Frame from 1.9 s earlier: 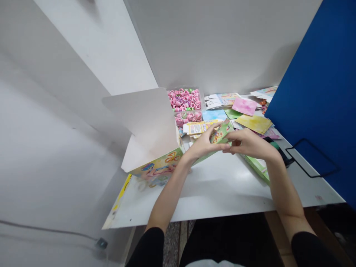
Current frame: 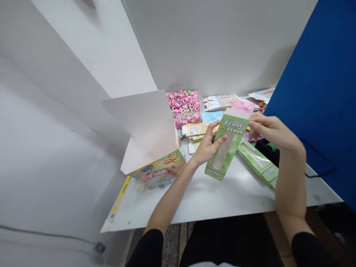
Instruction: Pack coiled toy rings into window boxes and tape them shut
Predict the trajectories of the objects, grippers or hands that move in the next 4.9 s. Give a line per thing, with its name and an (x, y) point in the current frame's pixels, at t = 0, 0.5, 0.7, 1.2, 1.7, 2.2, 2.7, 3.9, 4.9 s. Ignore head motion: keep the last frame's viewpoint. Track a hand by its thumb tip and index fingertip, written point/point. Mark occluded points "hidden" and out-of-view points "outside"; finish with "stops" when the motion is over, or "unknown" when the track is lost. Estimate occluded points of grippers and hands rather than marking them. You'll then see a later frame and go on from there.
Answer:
green window box: (226, 145) (225, 148) (221, 148) (218, 150) (217, 151) (218, 151) (222, 152) (227, 156) (228, 153)
left hand: (228, 136)/(223, 122) (227, 137)/(223, 126) (223, 135)/(219, 125) (222, 134)/(222, 125) (224, 134)/(221, 124) (224, 134)/(218, 125) (224, 136)/(219, 125) (230, 141)/(222, 129) (231, 141)/(226, 130)
right hand: (247, 123)/(245, 132) (236, 127)/(231, 114) (236, 126)/(231, 124) (230, 123)/(229, 109) (233, 123)/(234, 112) (236, 123)/(234, 116) (236, 124)/(232, 120) (228, 136)/(228, 128) (231, 135)/(229, 127)

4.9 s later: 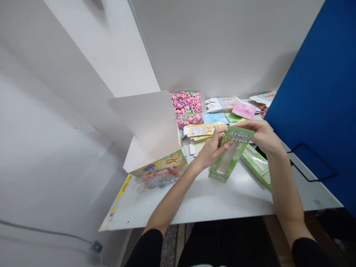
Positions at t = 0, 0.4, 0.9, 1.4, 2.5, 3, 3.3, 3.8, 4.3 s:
green window box: (230, 154) (221, 150) (212, 149) (211, 147) (213, 158) (216, 177) (212, 174) (212, 174) (205, 177)
stack of green window boxes: (258, 165) (258, 165) (258, 165) (258, 165) (258, 165) (258, 165) (249, 166) (259, 171) (263, 174)
left hand: (233, 143)/(229, 132) (225, 137)/(221, 129) (223, 135)/(219, 127) (224, 136)/(227, 123) (221, 138)/(219, 128) (228, 159)/(225, 152) (253, 171)/(253, 154) (260, 193)/(267, 175) (227, 179)/(225, 158)
right hand: (234, 136)/(232, 129) (232, 130)/(230, 131) (228, 124)/(226, 122) (227, 128)/(223, 128) (228, 133)/(222, 130) (249, 141)/(243, 133) (246, 141)/(238, 135) (246, 139)/(241, 135) (245, 144)/(239, 136)

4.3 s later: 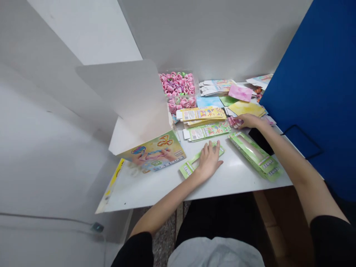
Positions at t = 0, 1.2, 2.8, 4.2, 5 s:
green window box: (199, 160) (207, 149) (200, 138) hidden hidden
stack of green window boxes: (254, 155) (244, 152) (208, 132) (210, 135) (210, 135)
left hand: (221, 162)/(218, 142) (214, 144)/(204, 132) (204, 138)/(196, 133) (223, 150)/(224, 137) (227, 154)/(230, 153)
right hand: (238, 128)/(233, 121) (244, 161)/(244, 144) (214, 147)/(212, 128) (243, 118)/(244, 114) (243, 119)/(244, 116)

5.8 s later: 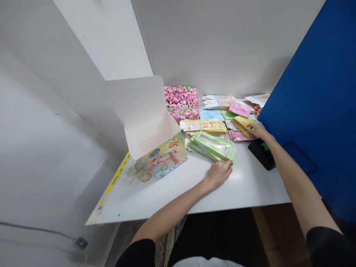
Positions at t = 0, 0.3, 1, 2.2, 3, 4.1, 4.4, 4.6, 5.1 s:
left hand: (229, 166)/(231, 166) (229, 166)/(231, 166) (228, 167)/(231, 167) (228, 171)/(232, 169) (231, 176)/(229, 175) stops
right hand: (245, 131)/(245, 128) (245, 131)/(245, 128) (241, 133)/(242, 127) (226, 119)/(227, 117) (223, 119)/(223, 116) (228, 120)/(223, 114) (229, 118)/(225, 112) (228, 117)/(225, 113) (228, 114)/(227, 113)

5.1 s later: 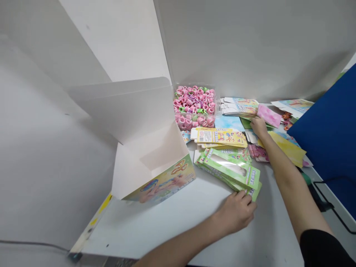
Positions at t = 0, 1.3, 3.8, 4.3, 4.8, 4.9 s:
green watercolor cards: (249, 122) (244, 138) (247, 137) stops
green coiled toy rings: hidden hidden (195, 118) (201, 110) (198, 102) (195, 104)
left hand: (252, 213)/(250, 210) (251, 205)/(254, 203) unknown
right hand: (251, 123)/(249, 121) (236, 149)/(233, 141) (192, 113)/(194, 110) (198, 106)/(200, 104) (199, 105)/(194, 102) (196, 108)/(192, 108)

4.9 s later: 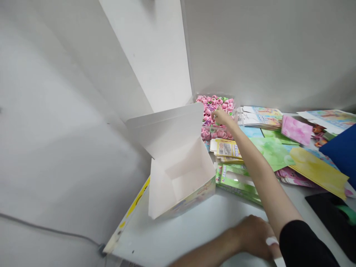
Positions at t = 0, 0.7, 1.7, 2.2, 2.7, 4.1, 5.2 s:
green card with white back: (275, 248) (279, 251) (286, 253) (286, 250) (280, 245) (268, 172) (272, 190)
green coiled toy rings: (216, 115) (219, 113) (335, 244) (345, 261) outside stops
left hand: (280, 260)/(270, 248) (285, 258)/(272, 244) outside/(270, 242) unknown
right hand: (216, 119)/(212, 118) (218, 109)/(217, 109) (296, 198)/(293, 193) (299, 206)/(294, 192) outside/(280, 265) (295, 204)/(295, 195) (324, 225)/(298, 195)

